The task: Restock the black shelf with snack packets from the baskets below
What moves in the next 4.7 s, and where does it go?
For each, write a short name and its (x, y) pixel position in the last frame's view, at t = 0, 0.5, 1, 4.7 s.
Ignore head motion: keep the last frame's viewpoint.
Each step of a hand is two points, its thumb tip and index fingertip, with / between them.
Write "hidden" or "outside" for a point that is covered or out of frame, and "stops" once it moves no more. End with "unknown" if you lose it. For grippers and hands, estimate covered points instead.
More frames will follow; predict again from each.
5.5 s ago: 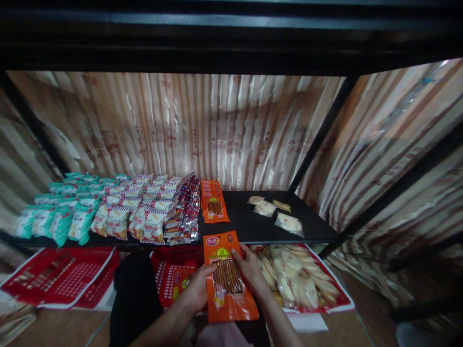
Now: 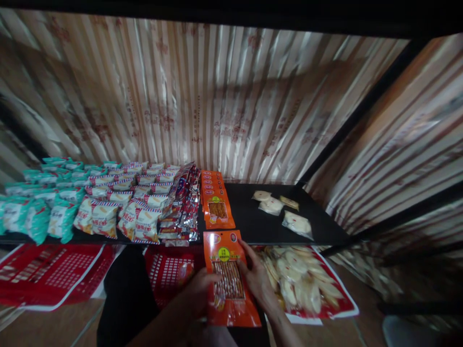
orange snack stick packet: (228, 279) (225, 231) (222, 219) (218, 217)
orange snack stick packet: (185, 274) hidden hidden (204, 302)
left hand: (225, 275)/(228, 267) (222, 229)/(217, 220) unknown
right hand: (240, 259)/(239, 241) (236, 221)/(235, 214) (233, 211)/(228, 210) (210, 274)/(207, 268)

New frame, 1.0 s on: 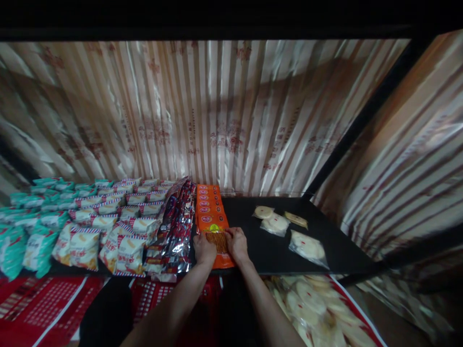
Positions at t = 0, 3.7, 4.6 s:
orange snack stick packet: hidden outside (220, 264)
right hand: (229, 233)/(224, 231) (200, 320)/(198, 309) (233, 247)/(230, 236)

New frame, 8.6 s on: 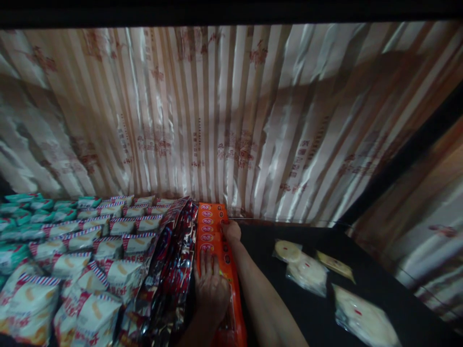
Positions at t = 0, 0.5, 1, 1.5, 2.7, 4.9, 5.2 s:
right hand: (222, 223)/(222, 225) (221, 222)/(223, 224) (225, 234)/(225, 226) (221, 231)/(223, 222) (234, 217)/(230, 215) unknown

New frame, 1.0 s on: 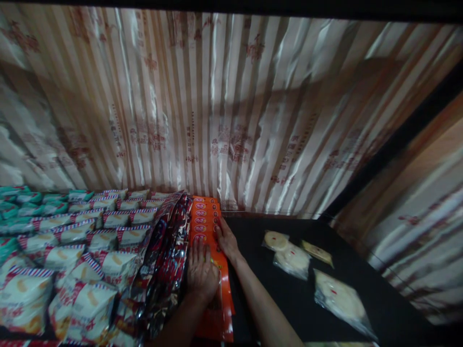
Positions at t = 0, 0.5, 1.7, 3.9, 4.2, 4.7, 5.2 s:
right hand: (218, 226)/(219, 218) (215, 223)/(217, 215) (228, 210)/(224, 208) unknown

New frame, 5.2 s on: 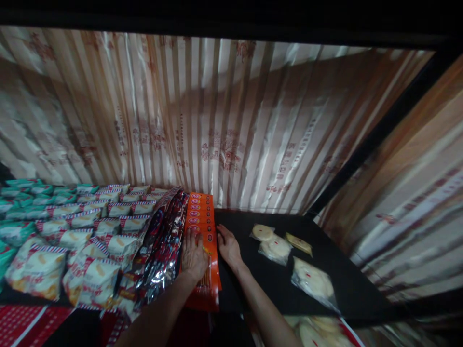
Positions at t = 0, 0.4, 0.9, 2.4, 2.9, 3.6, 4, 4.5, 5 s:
left hand: (203, 251)/(201, 234) (209, 259)/(210, 244) (205, 249)/(204, 234) (203, 236)/(203, 226) (202, 236)/(203, 226) (207, 260)/(202, 245) (212, 265)/(205, 250) stops
right hand: (220, 235)/(216, 227) (213, 236)/(209, 228) (211, 236)/(207, 230) (222, 246)/(219, 240) (218, 244)/(216, 241) (220, 238)/(216, 237) (219, 237)/(216, 239) (218, 233)/(215, 227) (214, 237)/(214, 230)

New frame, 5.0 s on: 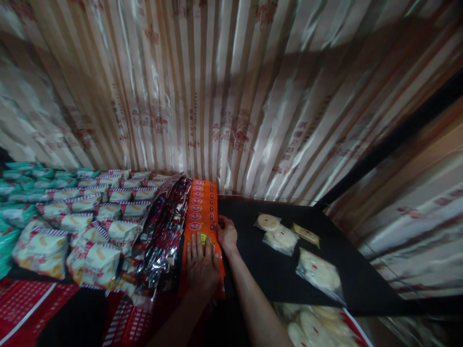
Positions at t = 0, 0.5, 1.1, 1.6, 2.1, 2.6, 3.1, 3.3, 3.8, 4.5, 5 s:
left hand: (214, 253)/(209, 238) (214, 255)/(208, 239) (214, 252)/(209, 237) (214, 252)/(211, 238) (214, 252)/(213, 237) (214, 252)/(212, 238) (214, 252)/(212, 237) (213, 252)/(212, 238) (213, 252)/(211, 237) (214, 267)/(216, 251) (262, 310)/(265, 294)
right hand: (218, 224)/(217, 218) (218, 225)/(217, 219) (221, 223)/(217, 217) (230, 200)/(222, 197) unknown

